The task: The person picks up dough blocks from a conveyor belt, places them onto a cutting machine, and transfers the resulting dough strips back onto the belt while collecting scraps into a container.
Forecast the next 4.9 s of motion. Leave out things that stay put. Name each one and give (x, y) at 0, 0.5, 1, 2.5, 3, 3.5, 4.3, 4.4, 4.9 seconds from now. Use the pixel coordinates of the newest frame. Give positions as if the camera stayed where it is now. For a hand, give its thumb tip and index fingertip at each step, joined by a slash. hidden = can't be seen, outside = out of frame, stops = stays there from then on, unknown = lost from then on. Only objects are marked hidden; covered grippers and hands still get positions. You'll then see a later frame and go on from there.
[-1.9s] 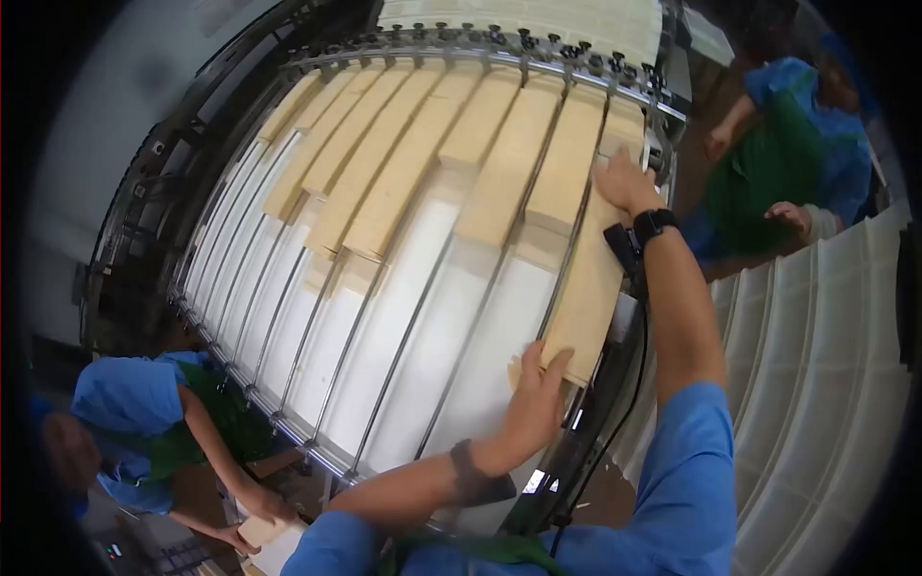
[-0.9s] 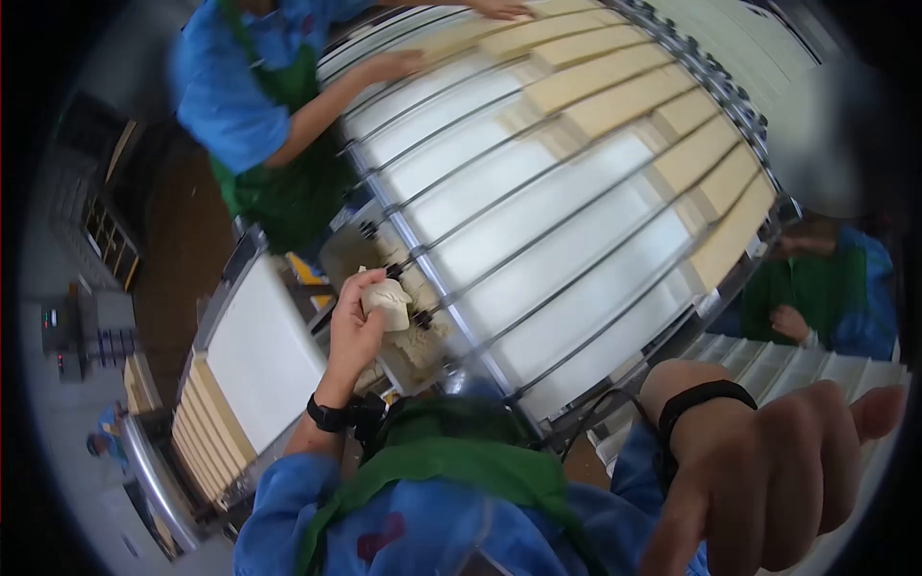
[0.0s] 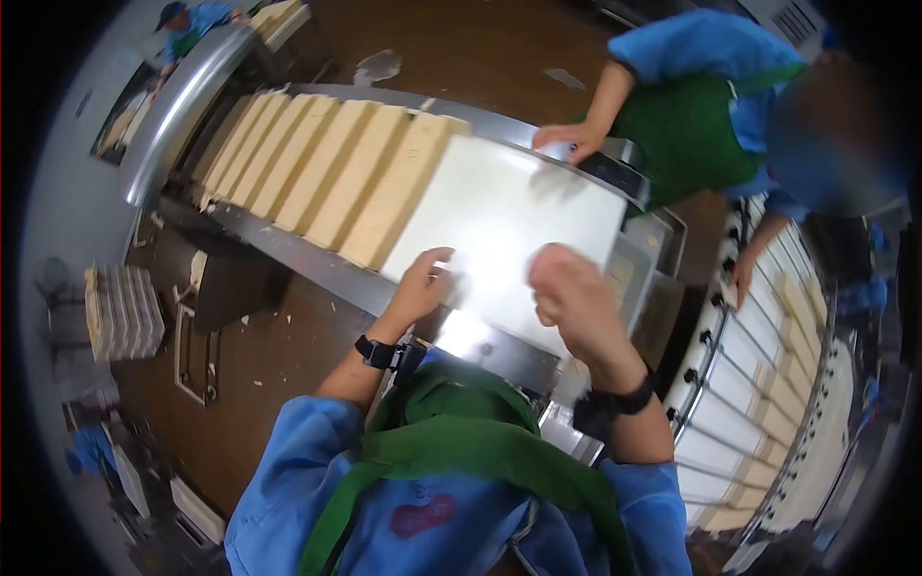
long sliced dough block: (401, 190) (403, 191) (436, 224) (708, 523) (716, 520) stops
long sliced dough block: hidden hidden hidden (427, 204) (427, 204) (427, 204) (412, 176) (414, 179) (505, 248)
left hand: (450, 279)/(454, 255) (383, 266)/(350, 238) (415, 284)/(396, 251) (677, 521)/(693, 530) (705, 434)/(735, 427) (515, 282)/(490, 246) (413, 255)/(370, 235) (413, 256)/(370, 235) (449, 304)/(433, 256)
right hand: (537, 271)/(527, 281) (382, 187)/(408, 165) (440, 209)/(470, 195) (708, 527)/(712, 532) (718, 494)/(717, 485) (647, 336)/(650, 323) (418, 124)/(441, 107) (413, 131)/(437, 110) (541, 212)/(575, 194)

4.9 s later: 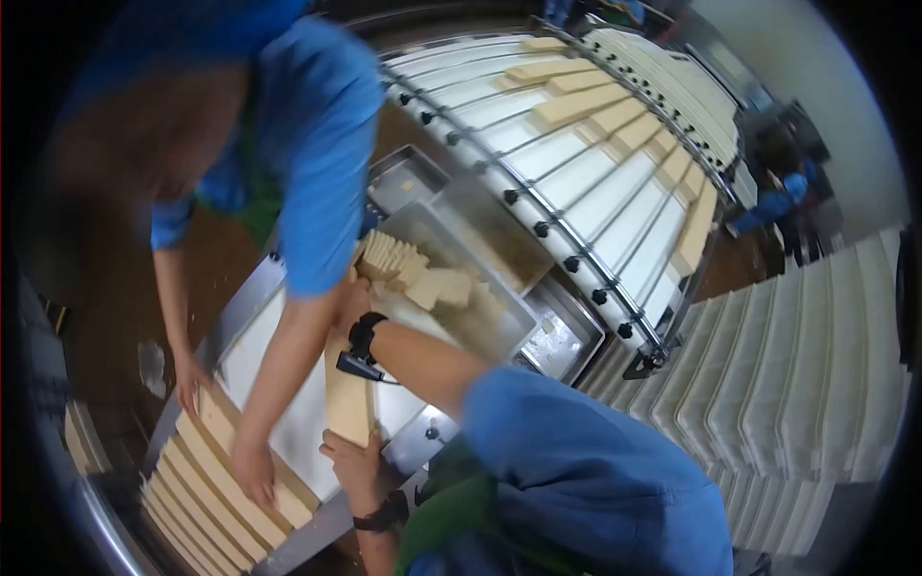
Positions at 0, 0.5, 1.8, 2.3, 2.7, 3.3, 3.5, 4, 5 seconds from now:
long sliced dough block: (347, 374) (579, 227) (616, 197) (620, 189) (627, 181) (649, 160) stops
dough scrap slices: hidden hidden hidden hidden hidden (638, 178) (602, 201) hidden hidden
left hand: (380, 439)/(335, 434) (538, 293)/(527, 247) (605, 233)/(597, 202) (614, 222)/(616, 197) (618, 194)/(631, 182) (629, 182)/(638, 163) (595, 212)/(592, 176) (371, 352)/(337, 356) (319, 458)/(293, 477)
right hand: (330, 314)/(325, 274) (598, 189)/(618, 181) (631, 157)/(637, 161) (645, 148)/(643, 160) (651, 139)/(652, 149) (643, 154)/(651, 143) (626, 181)/(627, 160) (489, 279)/(474, 260) (231, 396)/(223, 365)

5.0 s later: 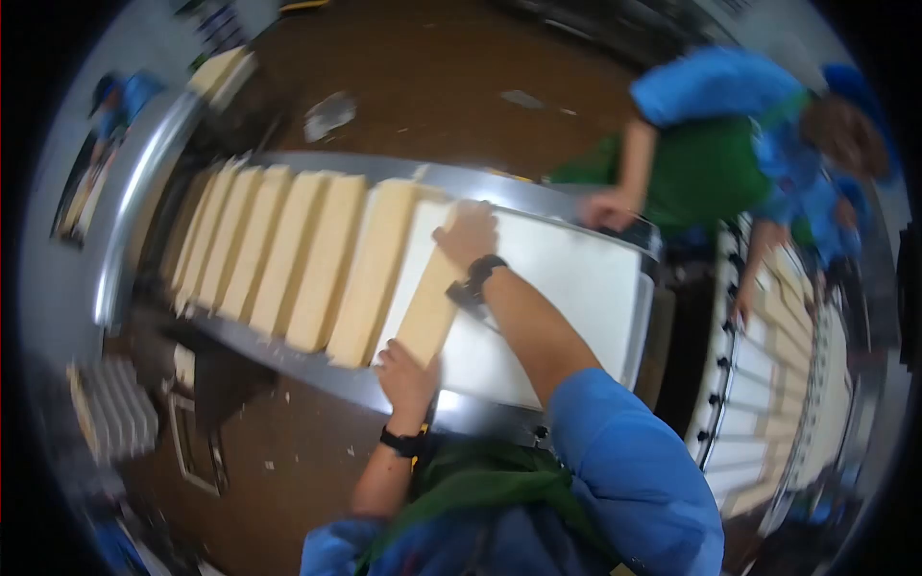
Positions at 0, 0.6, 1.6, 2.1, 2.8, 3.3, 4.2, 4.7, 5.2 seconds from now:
long sliced dough block: (436, 291) (690, 398) (749, 477) (767, 472) (767, 472) (767, 472) (767, 472) (767, 472) hidden
long sliced dough block: hidden hidden hidden (429, 297) (429, 297) (425, 284) (616, 355) (720, 453) (756, 450)
left hand: (434, 358)/(391, 341) (627, 421)/(644, 378) (731, 485)/(744, 479) (751, 476)/(767, 468) (625, 380)/(616, 351) (429, 360)/(379, 346) (573, 403)/(567, 362) (723, 480)/(746, 462) (751, 454)/(763, 453)
right hand: (439, 233)/(462, 207) (718, 383)/(733, 391) (772, 466)/(767, 469) (770, 463)/(775, 463) (699, 388)/(706, 363) (482, 268)/(502, 235) (665, 330)/(690, 334) (761, 449)/(759, 456) (771, 447)/(773, 450)

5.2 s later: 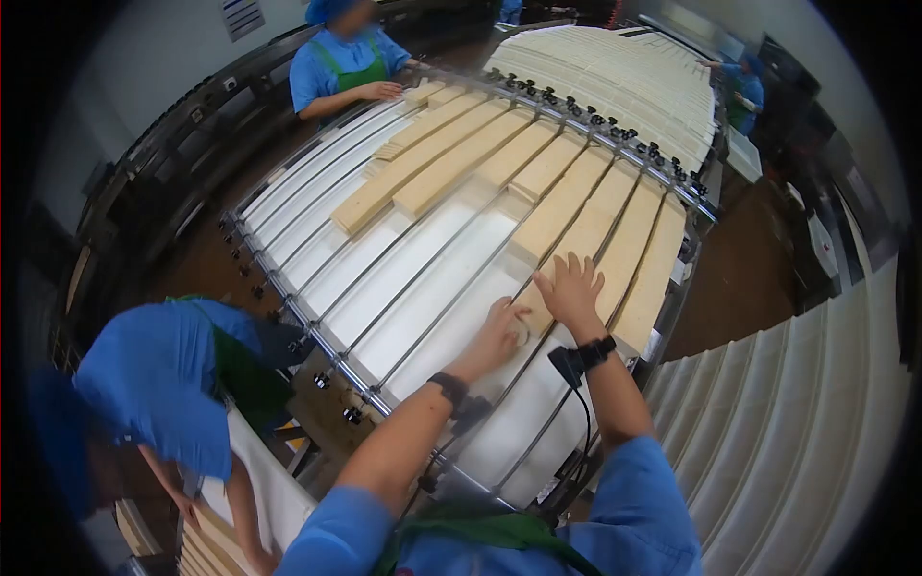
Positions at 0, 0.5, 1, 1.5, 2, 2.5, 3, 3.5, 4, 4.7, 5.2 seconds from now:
long sliced dough block: (569, 266) (585, 240) (585, 240) (585, 240) (585, 240) (585, 240) (585, 240) (585, 240) (585, 240) (585, 240) hidden
long sliced dough block: hidden (223, 560) (223, 560) (219, 557) (227, 551) (266, 491) (342, 310) (411, 249) (434, 229) (447, 213) (447, 213)
dough scrap slices: (519, 331) (353, 436) hidden hidden hidden hidden hidden hidden hidden hidden hidden
left hand: (512, 337)/(528, 307) (348, 449)/(352, 415) (262, 555)/(247, 558) outside (257, 572)/outside (284, 540)/(250, 524) (309, 377)/(273, 345) (371, 311)/(358, 277) (392, 280)/(383, 248) (300, 476)/(285, 449) (245, 567)/(237, 562)
right hand: (537, 278)/(559, 259) (439, 402)/(435, 371) (268, 497)/(256, 485) (216, 528)/(203, 506) (200, 526)/(192, 506) (253, 452)/(269, 417) (373, 236)/(415, 226) (455, 186)/(473, 190) (465, 189)/(480, 180) (332, 428)/(328, 422) (228, 530)/(234, 531)

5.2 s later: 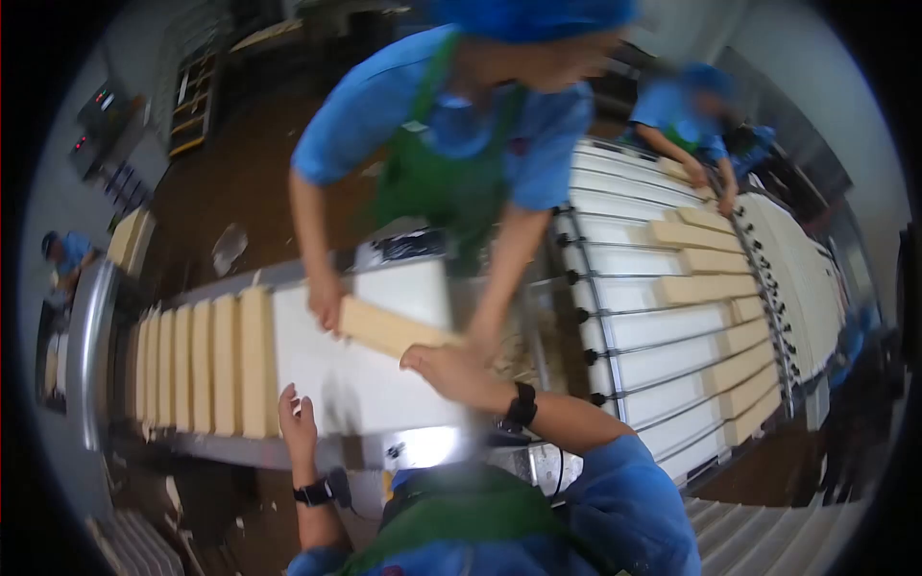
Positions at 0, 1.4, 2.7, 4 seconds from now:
long sliced dough block: (258, 361) (394, 348) (695, 320) hidden
left hand: (308, 397)/(299, 384) (371, 416)/(342, 390) (664, 334)/(679, 314) (369, 381)/(338, 368)
right hand: (414, 362)/(410, 367) (401, 310)/(441, 285) (727, 302)/(727, 308) (514, 356)/(512, 350)

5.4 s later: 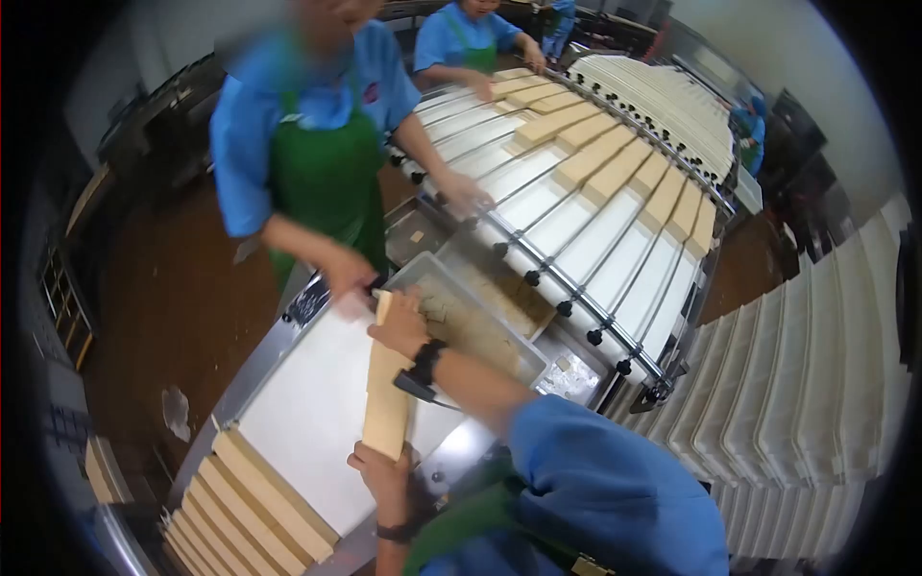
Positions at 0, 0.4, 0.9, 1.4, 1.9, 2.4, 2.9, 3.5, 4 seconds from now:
long sliced dough block: (388, 382) (576, 256) (635, 201) (634, 200) (625, 173) hidden hidden hidden hidden
long sliced dough block: hidden hidden hidden hidden (279, 492) (279, 492) (273, 490) (312, 438) (500, 326)
dough scrap slices: hidden hidden hidden (592, 230) (511, 314) hidden hidden hidden hidden
left hand: (405, 450)/(369, 442) (536, 326)/(514, 282) (601, 246)/(605, 221) (593, 239)/(583, 214) (526, 327)/(497, 290) (347, 500)/(316, 524) (339, 516)/(313, 537) (364, 498)/(332, 505) (465, 407)/(427, 381)
right hand: (370, 330)/(396, 292) (581, 220)/(602, 218) (612, 214)/(623, 206) (605, 245)/(613, 217) (590, 233)/(596, 196) (419, 374)/(402, 356) (262, 449)/(250, 417) (289, 398)/(291, 356) (519, 276)/(547, 257)

